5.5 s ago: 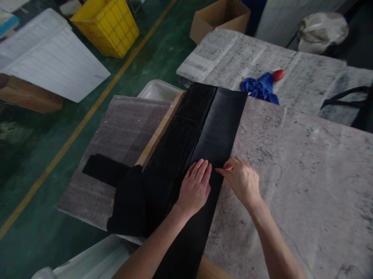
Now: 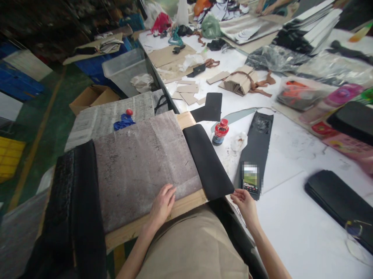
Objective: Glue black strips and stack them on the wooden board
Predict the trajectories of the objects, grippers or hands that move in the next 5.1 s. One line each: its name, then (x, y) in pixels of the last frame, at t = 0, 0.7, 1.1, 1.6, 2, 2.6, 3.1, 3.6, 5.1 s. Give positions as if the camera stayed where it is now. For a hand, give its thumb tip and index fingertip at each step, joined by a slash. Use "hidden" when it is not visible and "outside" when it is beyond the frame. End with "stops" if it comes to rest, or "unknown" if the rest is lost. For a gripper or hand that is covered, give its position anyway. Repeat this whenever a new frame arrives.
bunch of black fabric strips: (207, 163) (207, 163) (207, 163) (207, 163) (205, 164) (201, 161) (205, 163) (204, 162) (177, 165)
left hand: (173, 195)/(177, 190) (183, 191)/(189, 187) (184, 192)/(190, 187) (183, 193)/(190, 187) (183, 192)/(190, 187) (185, 191)/(190, 189) (184, 191)/(190, 188) (184, 191)/(189, 189) (169, 151)/(169, 147)
right hand: (231, 193)/(235, 191) (231, 189)/(235, 189) (224, 174)/(226, 172) (214, 162)/(218, 158) (214, 161)/(215, 158) (212, 162)/(208, 158) (214, 159)/(217, 154) (213, 159)/(216, 155) (185, 157)/(189, 158)

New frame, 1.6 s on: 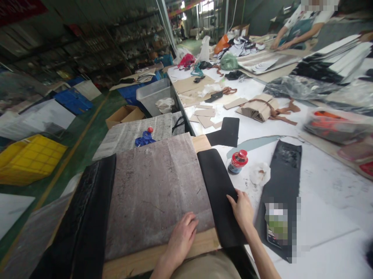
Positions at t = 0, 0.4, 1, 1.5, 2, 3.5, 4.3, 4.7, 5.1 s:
bunch of black fabric strips: (220, 197) (220, 197) (215, 194) (219, 195) (218, 194) (190, 198) (178, 200) (170, 213) (160, 222)
left hand: (192, 229)/(200, 223) (192, 228)/(200, 223) (194, 227)/(200, 225) (193, 227)/(200, 224) (193, 226)/(199, 225) (182, 179)/(182, 173) (167, 195)/(173, 189) (167, 200)/(172, 195) (159, 207)/(165, 198)
right hand: (230, 195)/(234, 190) (230, 194)/(231, 190) (227, 196)/(223, 189) (230, 191)/(233, 185) (229, 191)/(232, 187) (199, 189)/(202, 189) (186, 201)/(183, 192) (181, 211)/(177, 211) (171, 213)/(173, 214)

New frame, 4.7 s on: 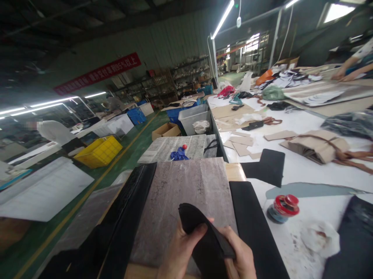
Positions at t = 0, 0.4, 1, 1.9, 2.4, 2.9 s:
bunch of black fabric strips: (207, 239) (201, 242) (183, 244) (189, 254) (190, 256) (191, 260)
left hand: (206, 224)/(207, 220) (198, 228)/(201, 221) (178, 235)/(184, 223) (179, 241)/(181, 226) (180, 244)/(183, 229) (182, 252)/(184, 236)
right hand: (215, 242)/(211, 240) (207, 239)/(207, 241) (190, 244)/(190, 229) (209, 237)/(205, 243) (208, 238)/(207, 244) (208, 233)/(207, 241)

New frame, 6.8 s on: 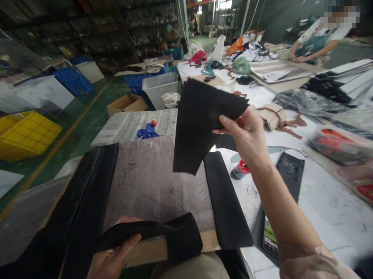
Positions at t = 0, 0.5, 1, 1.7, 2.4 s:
bunch of black fabric strips: (157, 232) (160, 231) (167, 226) (167, 221) (166, 221)
smaller bunch of black fabric strips: (201, 120) (223, 193) (226, 199) (220, 199) (220, 199)
left hand: (137, 226)/(141, 228) (147, 227)/(146, 226) (153, 221)/(150, 217) (154, 215)/(155, 209) (156, 215)/(160, 204)
right hand: (222, 120)/(222, 109) (236, 192)/(236, 193) (243, 223)/(242, 222) (219, 223)/(214, 214) (175, 208)/(171, 206)

